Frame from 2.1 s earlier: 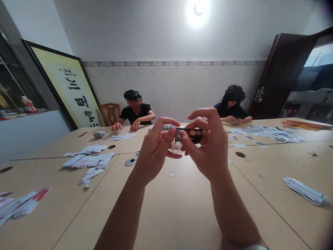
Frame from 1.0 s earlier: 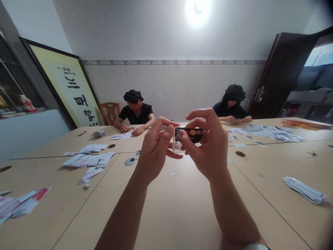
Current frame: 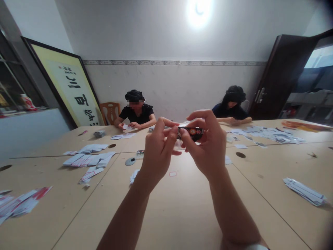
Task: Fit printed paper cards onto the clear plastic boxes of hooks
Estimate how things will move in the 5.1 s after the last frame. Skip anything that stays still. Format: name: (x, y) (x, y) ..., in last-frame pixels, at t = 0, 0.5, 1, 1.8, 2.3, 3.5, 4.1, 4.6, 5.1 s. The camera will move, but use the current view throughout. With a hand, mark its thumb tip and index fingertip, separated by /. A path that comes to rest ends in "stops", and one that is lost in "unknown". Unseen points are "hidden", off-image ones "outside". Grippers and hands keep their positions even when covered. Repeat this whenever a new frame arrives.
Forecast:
clear plastic box of hooks: (178, 142) (179, 141) (178, 140) (177, 136) (172, 133) (169, 132) stops
black printed label card: (189, 133) (189, 132) (188, 132) (177, 127) (176, 126) (171, 126) (174, 126) stops
left hand: (181, 126)/(177, 129) (181, 128)/(177, 130) (181, 129)/(176, 129) (168, 122)/(166, 124) stops
right hand: (183, 131)/(189, 122) (180, 131)/(189, 124) (180, 131)/(187, 125) (187, 123)/(192, 130) (186, 126)/(189, 132) (177, 128)/(178, 134) (180, 124)/(184, 132) (180, 123)/(185, 132) (181, 122)/(186, 129)

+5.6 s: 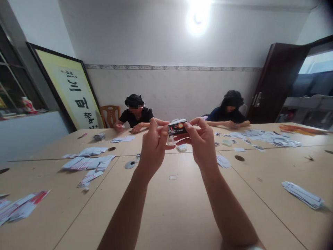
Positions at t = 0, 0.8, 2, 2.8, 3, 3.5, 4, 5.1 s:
black printed label card: (177, 128) (176, 129) (178, 132) (177, 132) (178, 132) (178, 131) (177, 131) (171, 126)
right hand: (184, 121)/(189, 128) (184, 124)/(188, 131) (186, 125)/(192, 135) (186, 124)/(191, 134) (187, 125)/(192, 134) (187, 125)/(192, 134) (183, 125)/(191, 128) (180, 130)/(180, 124)

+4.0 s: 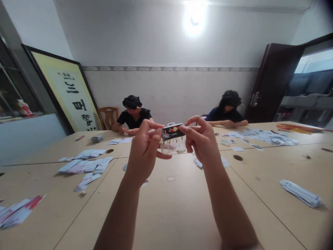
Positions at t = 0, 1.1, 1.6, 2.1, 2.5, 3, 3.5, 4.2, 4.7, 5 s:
clear plastic box of hooks: (173, 140) (167, 136) (139, 133) (138, 158) stops
black printed label card: (173, 132) (167, 128) (139, 128) (139, 155) stops
black printed label card: hidden (141, 178) (141, 178) (141, 178) (141, 178) (141, 178) (141, 178) (142, 176) (144, 170) (142, 172)
left hand: (164, 129)/(161, 131) (166, 134)/(160, 127) (137, 131)/(136, 126) (134, 151)/(130, 150) (138, 155)/(134, 154) (129, 137)/(126, 136) (60, 123)/(50, 125) (10, 130)/(36, 125) (24, 130)/(43, 125) (52, 131)/(61, 127)
right hand: (179, 126)/(187, 129) (177, 131)/(177, 125) (175, 134)/(172, 126) (172, 136)/(171, 131) (172, 136)/(172, 132) (203, 120)/(204, 116) (148, 166)/(147, 161) (145, 177)/(145, 171) (145, 176)/(147, 174) (144, 172)/(145, 171)

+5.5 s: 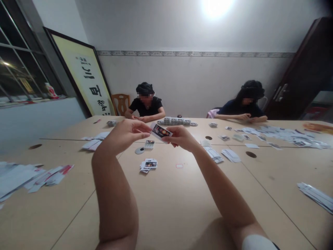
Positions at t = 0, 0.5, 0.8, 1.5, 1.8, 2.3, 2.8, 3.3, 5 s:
black printed label card: (162, 132) (177, 130) (177, 129) (185, 129) (184, 129) (183, 128) (186, 126) hidden (166, 112)
white label backing paper: hidden hidden hidden hidden (181, 132) (181, 133) (183, 131) (183, 128) (178, 124)
left hand: (153, 135)/(152, 133) (173, 132)/(173, 129) (175, 131)/(175, 135) (187, 136)/(181, 135) (180, 131)/(178, 135) (181, 132)/(178, 135) (180, 129)/(178, 133) (178, 123)/(176, 124) (163, 112)/(157, 117)
right hand: (161, 140)/(162, 140) (169, 142)/(171, 137) (171, 142)/(173, 140) (176, 141)/(181, 142) (175, 142)/(180, 142) (177, 142)/(180, 141) (177, 141)/(179, 137) (178, 139)/(177, 131) (180, 131)/(183, 130)

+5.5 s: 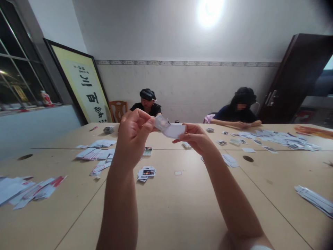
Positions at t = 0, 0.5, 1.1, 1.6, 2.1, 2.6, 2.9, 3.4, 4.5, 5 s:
black printed label card: (161, 123) (157, 122) (152, 120) (151, 119) (152, 119) (152, 119) (152, 120) (154, 121) (146, 112) (137, 111)
white label backing paper: (175, 131) (174, 131) (172, 131) (171, 130) (172, 129) (171, 129) (172, 131) (175, 131) (229, 111) (248, 150)
left hand: (155, 118)/(152, 124) (150, 115)/(144, 120) (145, 112)/(137, 117) (141, 110)/(136, 116) (143, 111)/(138, 116) (144, 113)/(138, 116) (145, 113)/(138, 117) (148, 113)/(141, 118) (142, 108)/(137, 108) (132, 113)/(132, 110)
right hand: (178, 137)/(180, 136) (177, 139)/(176, 136) (176, 139)/(177, 139) (176, 139)/(172, 136) (177, 137)/(172, 134) (179, 135)/(176, 135) (180, 136)/(178, 136) (184, 136)/(183, 136) (229, 118)/(235, 120) (244, 150)/(247, 151)

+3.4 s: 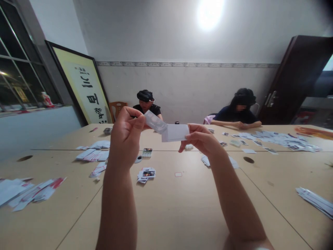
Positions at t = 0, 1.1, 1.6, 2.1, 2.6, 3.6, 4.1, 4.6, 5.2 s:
black printed label card: (155, 122) (147, 114) (137, 113) (134, 112) (131, 110) (133, 106) (155, 125) (166, 127) (176, 130)
white label backing paper: (176, 133) (229, 112) (249, 151) (247, 152) (248, 151) hidden hidden hidden hidden
left hand: (149, 114)/(142, 119) (143, 109)/(138, 109) (133, 114)/(133, 112) (134, 116)/(130, 105) (137, 116)/(127, 102) (124, 110)/(129, 111) (156, 123)/(151, 112) (170, 128)/(167, 116) (183, 133)/(180, 122)
right hand: (184, 137)/(184, 138) (229, 119)/(235, 121) (245, 151)/(247, 153) (244, 151)/(248, 151) (243, 153)/(246, 154) (213, 154)/(213, 153) (217, 153)/(217, 153) (235, 152)/(237, 151) (215, 135)/(216, 137)

